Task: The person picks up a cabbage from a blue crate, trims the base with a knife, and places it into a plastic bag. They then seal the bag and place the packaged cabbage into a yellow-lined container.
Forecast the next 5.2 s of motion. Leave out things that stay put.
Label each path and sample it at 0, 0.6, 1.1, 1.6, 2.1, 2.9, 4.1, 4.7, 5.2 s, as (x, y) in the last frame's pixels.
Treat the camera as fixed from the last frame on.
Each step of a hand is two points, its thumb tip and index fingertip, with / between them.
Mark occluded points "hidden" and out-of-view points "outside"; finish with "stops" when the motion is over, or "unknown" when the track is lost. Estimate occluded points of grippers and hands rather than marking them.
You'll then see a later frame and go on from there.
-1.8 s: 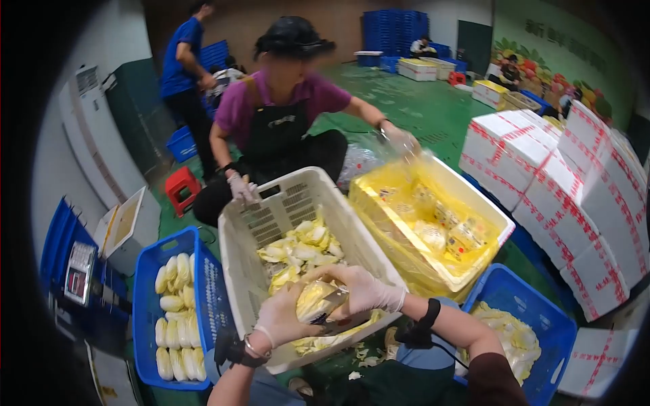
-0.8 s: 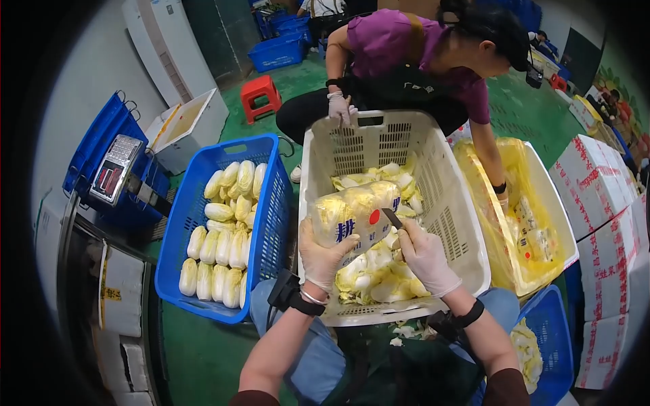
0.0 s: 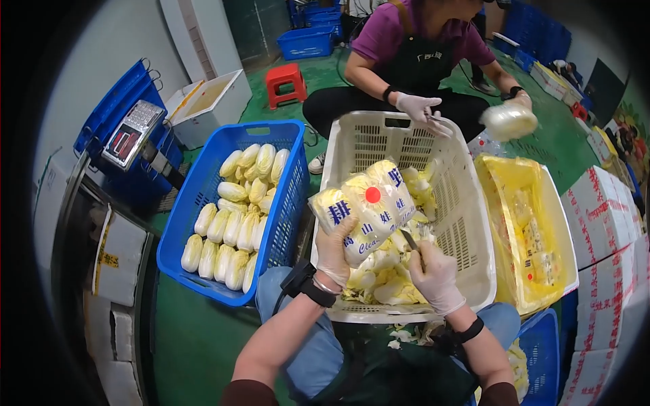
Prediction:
small knife: (409, 241) (394, 250) (411, 240) (424, 231) (444, 236) (443, 235) hidden hidden hidden
printed plastic cabbage bag: (364, 211) (381, 213) (374, 207) (391, 216) (391, 252) (412, 248) (418, 242) (409, 257) (389, 267)
left hand: (355, 218)/(349, 205) (371, 223)/(361, 208) (338, 209)/(362, 200) (350, 213)/(377, 209) (374, 239)/(390, 241) (388, 232)/(409, 240) (403, 277)/(400, 233) (406, 263)/(394, 239) (383, 253)/(371, 233)
right hand: (417, 252)/(418, 253) (400, 262)/(403, 260) (415, 251)/(412, 239) (428, 243)/(427, 239) (440, 242)/(445, 233) (423, 256)/(441, 226) (431, 243)/(444, 221) (439, 262)/(442, 247) (411, 303)/(423, 298)

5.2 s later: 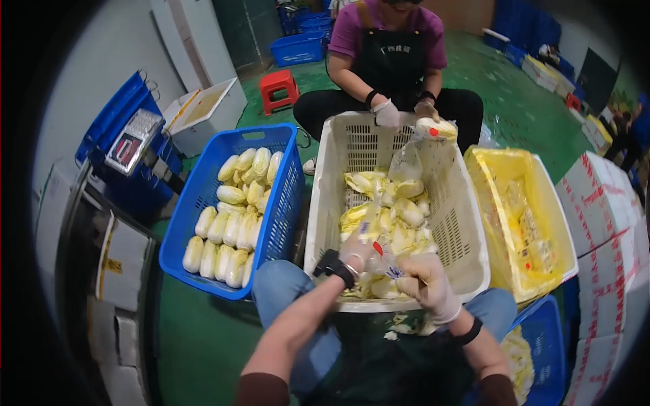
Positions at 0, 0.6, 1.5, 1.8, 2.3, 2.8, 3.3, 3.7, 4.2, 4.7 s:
small knife: hidden hidden hidden hidden (516, 213) (470, 211) (491, 219) (507, 225) hidden hidden
printed plastic cabbage bag: (378, 254) (387, 238) (358, 224) (366, 264) (416, 249) stops
baby napa cabbage: hidden (408, 253) (399, 244) (402, 248) (483, 215) (402, 229) (411, 241) (381, 218) (401, 229) (403, 228)
left hand: (375, 245)/(363, 226) (402, 246)/(405, 242) (374, 229)/(396, 227) (379, 239)/(392, 236) (404, 276)/(403, 265) (387, 237)/(399, 233) (407, 259)/(407, 237) (368, 226)/(387, 216) (391, 241)/(397, 225) (393, 238)/(397, 229)
right hand: (394, 281)/(407, 277) (435, 220)/(435, 212) (427, 228)/(419, 223) (400, 245)/(423, 233) (507, 202)/(493, 203) (452, 218)/(447, 206) (431, 225)/(430, 217) (495, 214)/(486, 216) (412, 245)/(410, 235) (421, 238)/(419, 233)

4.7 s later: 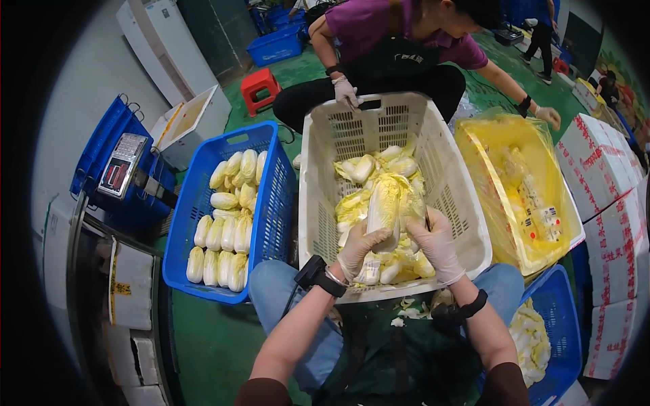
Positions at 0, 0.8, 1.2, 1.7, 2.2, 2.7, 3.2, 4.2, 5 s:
baby napa cabbage: (390, 211) (390, 230) (346, 212) (359, 220) (352, 221) (323, 219) (178, 232) (212, 214) (212, 204)
baby napa cabbage: hidden hidden hidden hidden hidden hidden hidden (378, 219) (376, 191)
left hand: (380, 223)/(385, 213) (387, 243)/(394, 222) (328, 207)/(352, 197) (345, 211)/(371, 207) (344, 211)/(360, 205) (321, 211)/(336, 195) (173, 223)/(174, 224) (216, 216)/(217, 201) (220, 208)/(217, 191)
right hand: (409, 220)/(408, 215) (432, 199)/(427, 196) (444, 186)/(458, 171) (374, 238)/(384, 205) (417, 207)/(419, 188) (464, 184)/(461, 175) (408, 205)/(406, 197) (385, 212)/(395, 205) (380, 196)/(387, 197)

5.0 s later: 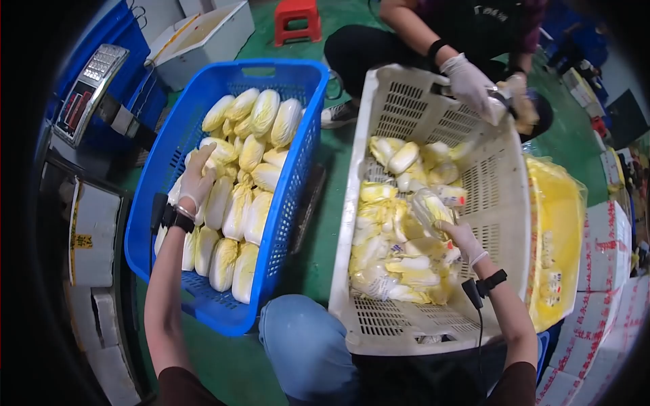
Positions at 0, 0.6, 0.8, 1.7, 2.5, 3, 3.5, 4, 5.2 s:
small knife: hidden hidden hidden (590, 300) (559, 293) (563, 292) (554, 293) (544, 295) (481, 328)
baby napa cabbage: (432, 210) (510, 299) (497, 298) (557, 307) (495, 300) (462, 263) (497, 305) (485, 322) (451, 283)
left hand: (211, 172)/(212, 146) (501, 311)/(498, 270) (478, 289)/(484, 275) (461, 274)/(445, 231) (483, 320)/(480, 281) (476, 307)/(466, 262) (495, 331)/(497, 300) (484, 346)/(482, 300) (457, 296)/(467, 272)
right hand: (438, 222)/(439, 220) (517, 325)/(537, 281) (518, 309)/(529, 273) (579, 315)/(574, 271) (539, 296)/(535, 287) (548, 294)/(555, 269) (523, 307)/(511, 276) (533, 302)/(523, 297) (486, 333)/(513, 302)

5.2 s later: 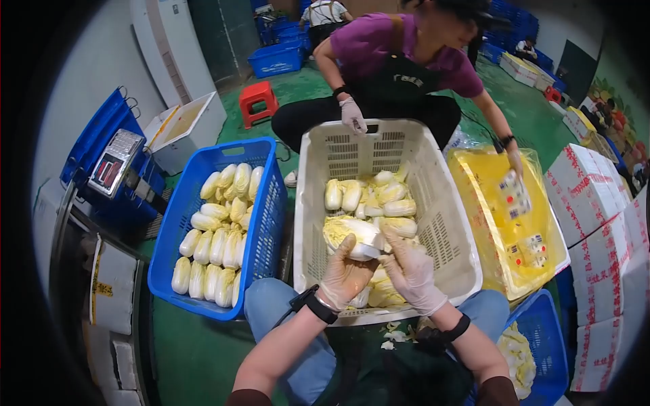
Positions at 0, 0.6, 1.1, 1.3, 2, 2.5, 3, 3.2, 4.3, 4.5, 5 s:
small knife: (370, 252) (385, 257) (398, 261) (397, 263) (372, 250) hidden hidden hidden hidden (405, 237) (471, 241)
baby napa cabbage: (352, 236) (356, 237) (363, 234) (358, 239) (356, 242) (351, 240) (349, 244) (295, 239) (214, 289) (231, 287) (231, 287)
left hand: (347, 236)/(364, 227) (345, 240)/(362, 230) (346, 251)/(361, 227) (349, 249)/(352, 221) (343, 239)/(364, 229) (328, 237)/(355, 225) (334, 240)/(358, 225) (282, 236)/(314, 211) (222, 286)/(215, 267) (257, 230)/(255, 212) (405, 250)/(410, 237)
right hand: (382, 259)/(386, 225) (419, 231)/(421, 214) (382, 264)/(397, 224) (384, 265)/(396, 228) (379, 257)/(390, 223) (416, 231)/(416, 212) (444, 219)/(431, 221) (421, 227)/(408, 229) (389, 247)/(387, 246) (403, 247)/(403, 234) (472, 247)/(479, 240)

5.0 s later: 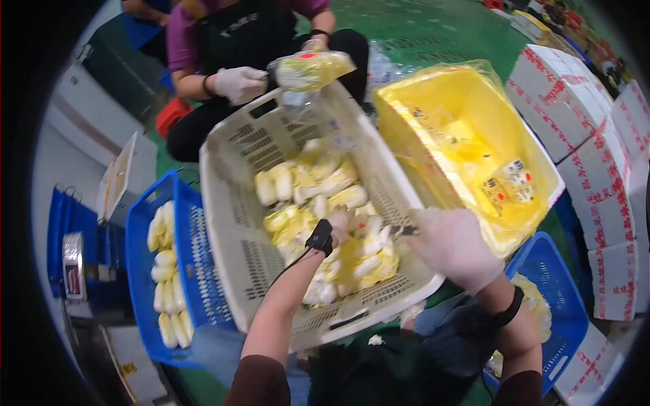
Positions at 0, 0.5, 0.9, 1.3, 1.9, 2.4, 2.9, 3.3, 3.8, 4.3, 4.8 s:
small knife: (404, 230) (374, 235) (364, 234) (353, 233) (333, 230) (349, 224) (364, 218) (376, 213) (432, 212) hidden hidden
baby napa cabbage: hidden hidden (312, 224) (273, 262) (287, 281) (233, 264) (295, 280) (256, 262) (229, 260) (232, 282) (153, 315)
large outer cabbage leaf: hidden hidden hidden hidden hidden hidden hidden (317, 237) (361, 232) hidden hidden
left hand: (351, 231)/(353, 213) (348, 230)/(346, 221) (288, 207)/(302, 214) (233, 262)/(272, 252) (269, 296)/(292, 265) (204, 274)/(254, 251) (291, 301)/(296, 262) (239, 276)/(264, 250) (213, 269)/(242, 252) (202, 281)/(250, 260) (160, 320)/(151, 306)
right hand: (407, 241)/(419, 223) (378, 243)/(378, 217) (358, 219)/(364, 199) (289, 256)/(300, 230) (306, 246)/(301, 233) (318, 233)/(313, 217) (308, 251)/(318, 238) (349, 218)/(341, 225) (393, 204)/(379, 193) (345, 225)/(345, 200) (319, 233)/(323, 209)

